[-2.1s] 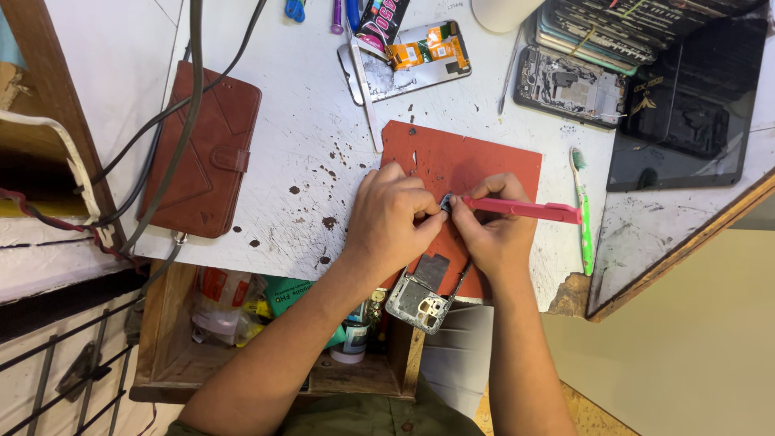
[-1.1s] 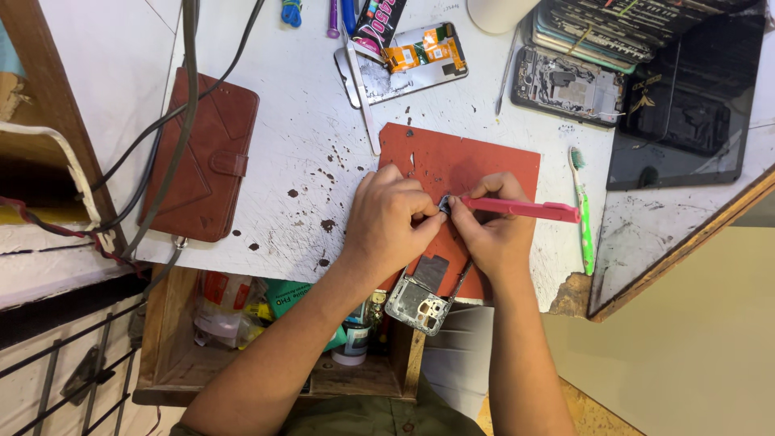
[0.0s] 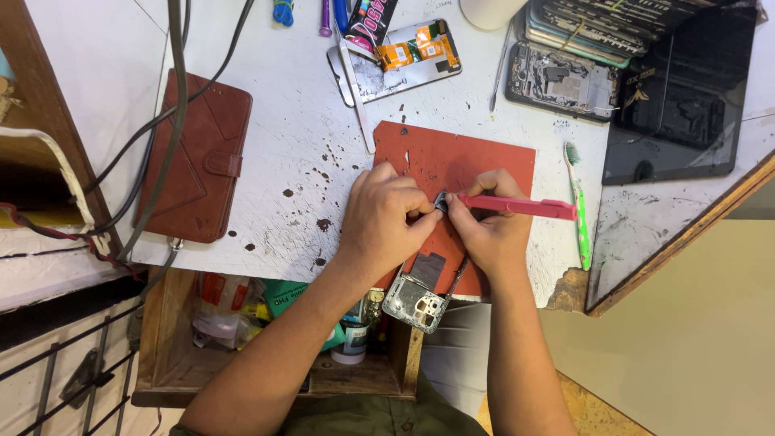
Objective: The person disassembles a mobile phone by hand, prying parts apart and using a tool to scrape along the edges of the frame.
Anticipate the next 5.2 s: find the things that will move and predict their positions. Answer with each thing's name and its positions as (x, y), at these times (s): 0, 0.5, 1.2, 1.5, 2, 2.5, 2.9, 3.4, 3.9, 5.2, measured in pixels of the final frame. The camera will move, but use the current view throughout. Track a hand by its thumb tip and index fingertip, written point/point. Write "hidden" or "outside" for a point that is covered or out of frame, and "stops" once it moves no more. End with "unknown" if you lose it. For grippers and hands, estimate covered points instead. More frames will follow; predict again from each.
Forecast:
pink-handled craft knife: (515, 206) (514, 204) (514, 202) (513, 203) (570, 266) (557, 214) (529, 234) (527, 229) (523, 227) (495, 228)
hollow gray phone midframe: (430, 264) (430, 264) (430, 263) (428, 264) (438, 263) (480, 250) (477, 249) (476, 246) stops
left hand: (436, 217)/(422, 221) (434, 216)/(420, 222) (434, 217)/(419, 221) (435, 217)/(419, 221) (425, 219)/(429, 202) (441, 249)/(443, 186) (432, 208)/(422, 208) (428, 190)/(413, 187) (417, 185)/(401, 173) (424, 225)/(421, 209)
right hand: (450, 199)/(471, 198) (446, 207)/(472, 198) (446, 200)/(472, 194) (449, 196)/(473, 194) (518, 232)/(535, 233) (492, 192)/(510, 191) (472, 209)/(478, 200) (466, 210)/(474, 199) (461, 213)/(473, 202) (438, 213)/(450, 211)

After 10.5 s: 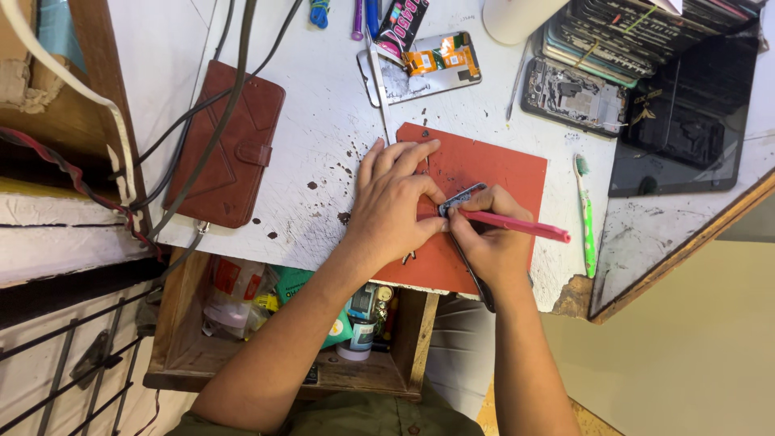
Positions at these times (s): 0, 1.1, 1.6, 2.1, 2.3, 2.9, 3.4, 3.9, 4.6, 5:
pink-handled craft knife: (512, 223) (508, 221) (511, 221) (508, 220) (509, 220) (564, 213) (529, 291) (540, 280) (537, 243) (512, 227)
left hand: (440, 227)/(433, 210) (439, 223)/(433, 208) (439, 225)/(432, 210) (439, 222)/(434, 209) (437, 225)/(432, 210) (450, 228)/(438, 203) (446, 201)/(435, 203) (437, 190)/(429, 188) (433, 209)/(430, 213) (432, 225)/(434, 213)
right hand: (454, 208)/(468, 212) (454, 206)/(468, 210) (453, 207)/(467, 211) (455, 203)/(469, 209) (455, 206)/(467, 209) (507, 196)/(514, 194) (486, 246)/(494, 244) (496, 240)/(505, 240) (481, 229)/(491, 218) (451, 223)/(460, 219)

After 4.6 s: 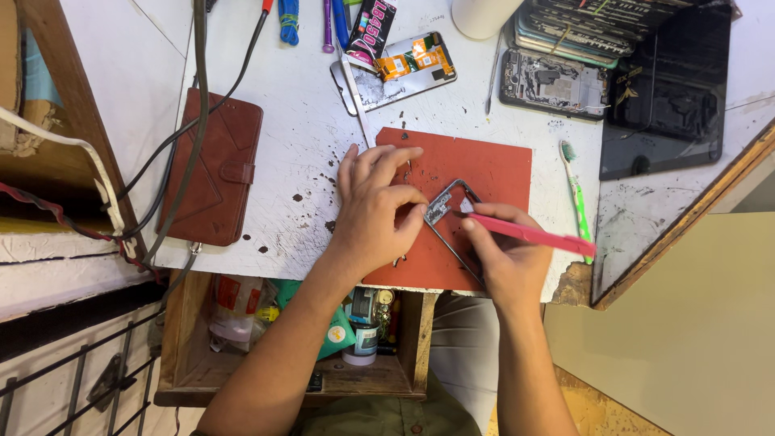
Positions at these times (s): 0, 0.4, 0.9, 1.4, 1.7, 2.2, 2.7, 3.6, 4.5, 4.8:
pink-handled craft knife: (526, 233) (500, 218) (488, 221) (491, 225) (492, 228) (495, 226) (497, 226) (495, 225) (519, 214) (511, 218)
left hand: (419, 208)/(417, 211) (420, 223)/(421, 211) (423, 225)/(420, 217) (423, 227)/(420, 215) (422, 226)/(418, 215) (423, 227)/(418, 215) (422, 227)/(418, 217) (422, 226)/(416, 219) (434, 229)/(429, 194) (429, 217)/(418, 214)
right hand: (469, 223)/(479, 211) (439, 219)/(448, 214) (437, 209)/(449, 210) (436, 212)/(449, 215) (437, 212)/(448, 215) (437, 214)/(450, 217) (437, 216)/(450, 217) (436, 213)/(449, 216) (452, 211)/(468, 205) (446, 217)/(460, 208)

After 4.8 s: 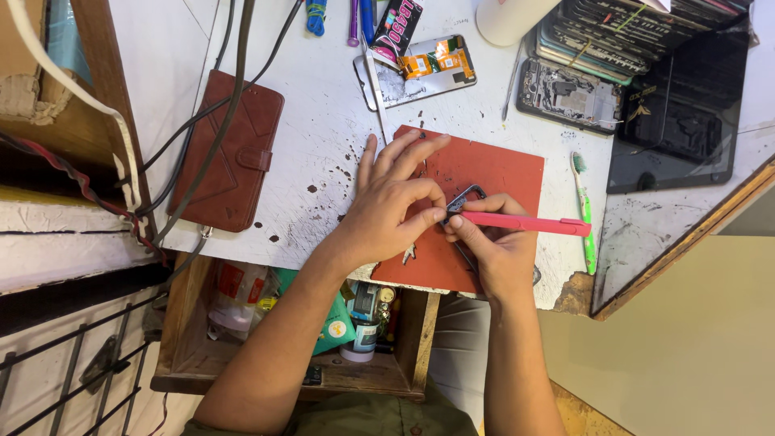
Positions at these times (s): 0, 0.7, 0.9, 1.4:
pink-handled craft knife: (524, 223) (514, 224) (508, 231) (514, 231)

